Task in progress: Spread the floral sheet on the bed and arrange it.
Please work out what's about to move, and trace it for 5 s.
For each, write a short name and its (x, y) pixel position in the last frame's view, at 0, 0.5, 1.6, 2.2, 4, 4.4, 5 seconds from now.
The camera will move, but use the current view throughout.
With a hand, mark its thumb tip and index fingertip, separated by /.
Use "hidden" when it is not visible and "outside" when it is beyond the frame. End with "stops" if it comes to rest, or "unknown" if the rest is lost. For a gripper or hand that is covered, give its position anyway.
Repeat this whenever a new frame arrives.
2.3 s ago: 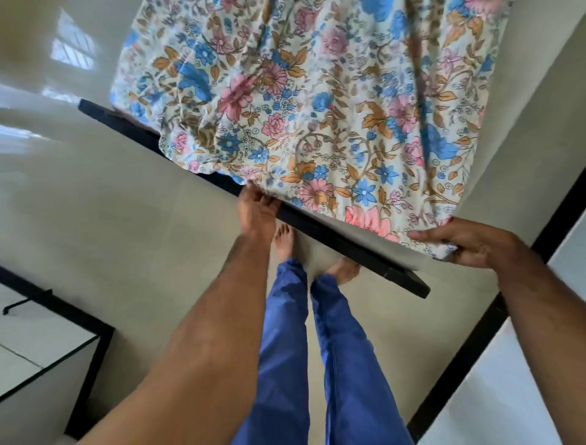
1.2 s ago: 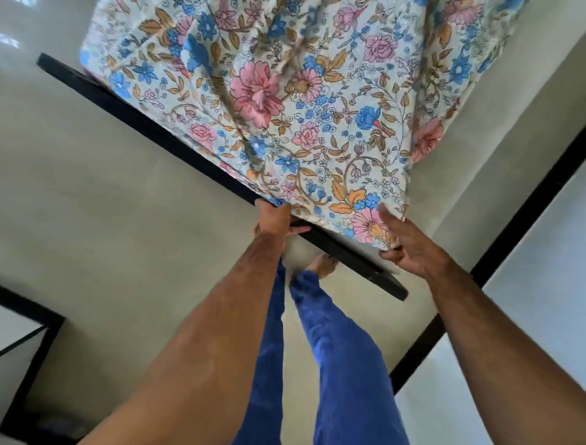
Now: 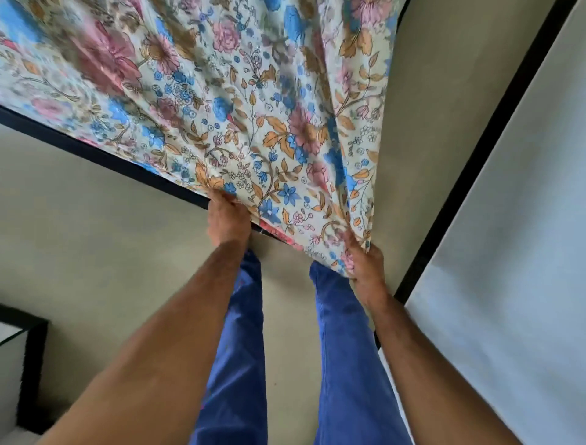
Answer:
floral bed sheet: (238, 101) (237, 106) (232, 87) (289, 70) (307, 63) (311, 59) (305, 61)
left hand: (233, 210)/(223, 196) (258, 205)/(249, 198) (305, 205)/(297, 203) (321, 205)/(322, 193) unknown
right hand: (341, 237)/(339, 238) (367, 211)/(362, 209) (340, 209)/(339, 219) (317, 220)/(322, 213) (300, 222)/(302, 202) (286, 222)/(287, 214) (285, 218)/(293, 203)

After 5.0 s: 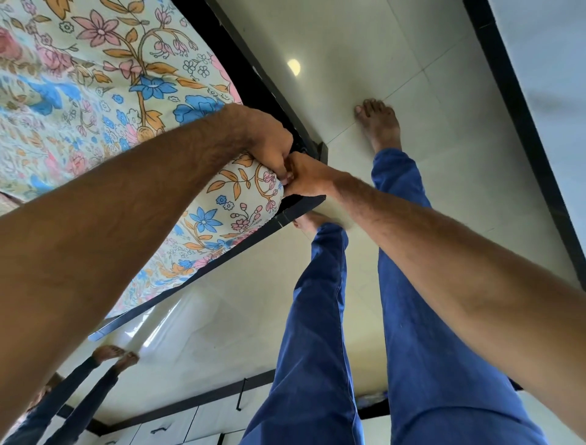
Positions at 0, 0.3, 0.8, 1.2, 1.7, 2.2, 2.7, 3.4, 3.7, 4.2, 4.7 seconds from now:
floral bed sheet: (105, 106) (116, 105) (110, 90) (99, 79) (100, 76) (116, 86) (130, 95) (149, 124) (148, 129) (145, 138) (99, 189)
left hand: (285, 177)/(266, 172) (286, 176)/(268, 169) (288, 179)/(266, 172) (291, 191)/(259, 177) (282, 172)/(262, 172) unknown
right hand: (272, 203)/(266, 184) (286, 191)/(285, 186) (242, 240)/(251, 232) (280, 247)/(272, 248) (282, 214)/(273, 209) unknown

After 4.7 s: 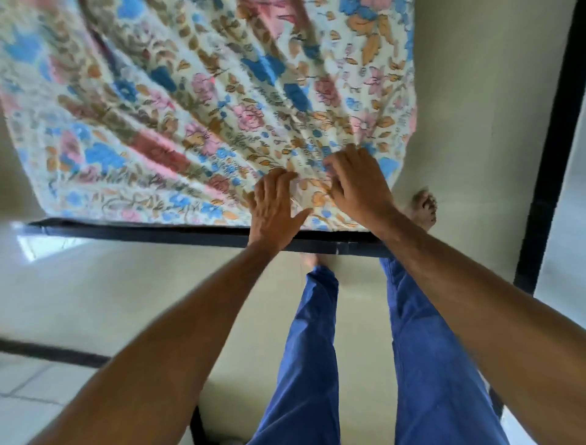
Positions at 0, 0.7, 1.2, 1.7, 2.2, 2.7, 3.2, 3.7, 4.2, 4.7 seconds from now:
floral bed sheet: (211, 110) (184, 145) (191, 109) (158, 130) (114, 139) (73, 90) (80, 72) (69, 97) (76, 94) (96, 90)
left hand: (308, 216)/(293, 180) (179, 231)/(177, 222) (256, 229)/(256, 223) (205, 244)/(204, 229) (147, 234)/(140, 223) (60, 202)/(53, 190) (47, 187)/(47, 182) (40, 198)/(42, 201) (33, 208)/(32, 208) (41, 219)/(51, 215)
right hand: (337, 182)/(332, 166) (220, 225)/(217, 215) (206, 231)/(206, 228) (148, 239)/(147, 229) (113, 245)/(145, 229) (104, 187)/(89, 166) (115, 148)/(128, 146) (66, 188)/(71, 180) (63, 191)/(64, 189) (54, 195)/(59, 194)

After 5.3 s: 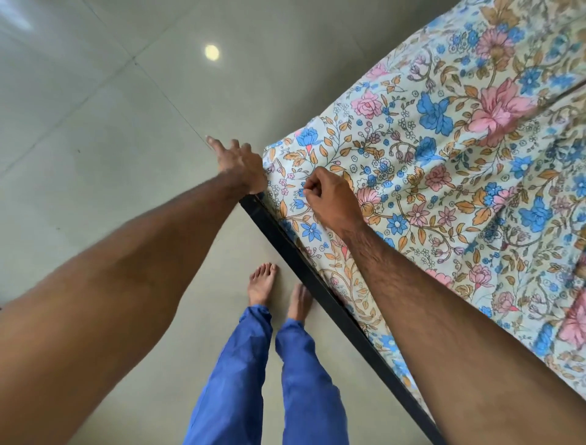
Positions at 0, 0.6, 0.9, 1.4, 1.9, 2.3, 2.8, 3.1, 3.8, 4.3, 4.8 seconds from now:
floral bed sheet: (458, 202) (438, 217) (427, 218) (510, 193) stops
left hand: (255, 182)/(247, 169) (273, 163)/(278, 168) (281, 158)/(275, 168) (288, 169)/(287, 163) (374, 331)/(386, 281) outside outside outside outside outside outside
right hand: (307, 188)/(309, 186) (320, 114)/(315, 113) (303, 133)/(300, 138) (315, 166)/(325, 150) (397, 368)/(463, 333) outside outside outside outside outside outside

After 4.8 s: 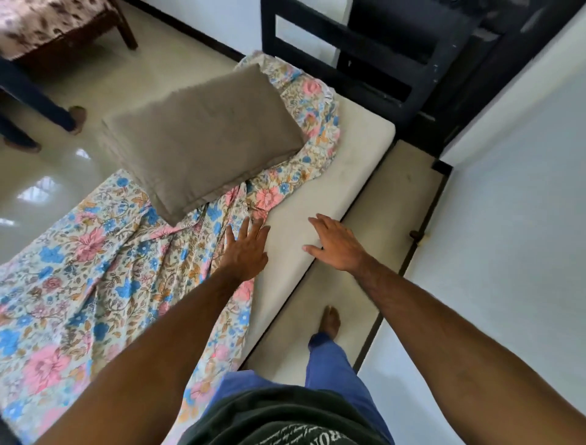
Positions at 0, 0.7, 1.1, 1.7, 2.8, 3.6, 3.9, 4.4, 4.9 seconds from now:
taupe pillow: (206, 139) (206, 139) (206, 139) (215, 132) (242, 168) (266, 192) (283, 175) (294, 188) (231, 170)
left hand: (267, 251)/(265, 224) (270, 211)/(257, 197) (246, 195)/(230, 193) (209, 174)/(189, 179) (192, 214)/(183, 236) (235, 174)/(225, 174) (251, 139)/(243, 147) (255, 151)/(261, 165) (170, 194)/(184, 193)
right hand: (306, 242)/(315, 214) (300, 186)/(297, 175) (270, 171)/(271, 169) (249, 128)/(251, 143) (250, 137)/(250, 137) (290, 148)/(295, 155) (291, 141)/(301, 154) (332, 156)/(329, 165) (263, 127)/(251, 150)

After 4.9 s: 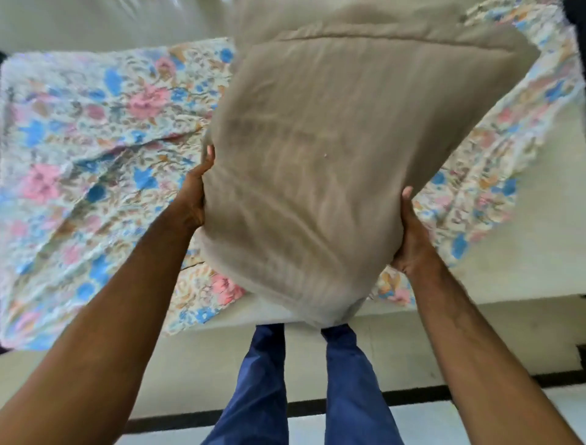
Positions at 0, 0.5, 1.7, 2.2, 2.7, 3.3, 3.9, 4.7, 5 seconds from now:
floral bed sheet: (128, 174) (128, 174) (128, 174) (128, 174) (128, 174) (128, 174) (128, 174) (295, 222) (299, 247)
taupe pillow: (330, 165) (202, 190) (114, 259) stops
taupe pillow: (339, 14) (339, 14) (339, 14) (342, 29) (344, 41) (52, 77) (223, 164) stops
left hand: (213, 146)/(237, 155) (85, 204)/(98, 207) (220, 166)/(217, 154) unknown
right hand: (414, 202)/(361, 199) (195, 170)/(197, 176) (309, 138)/(306, 139) unknown

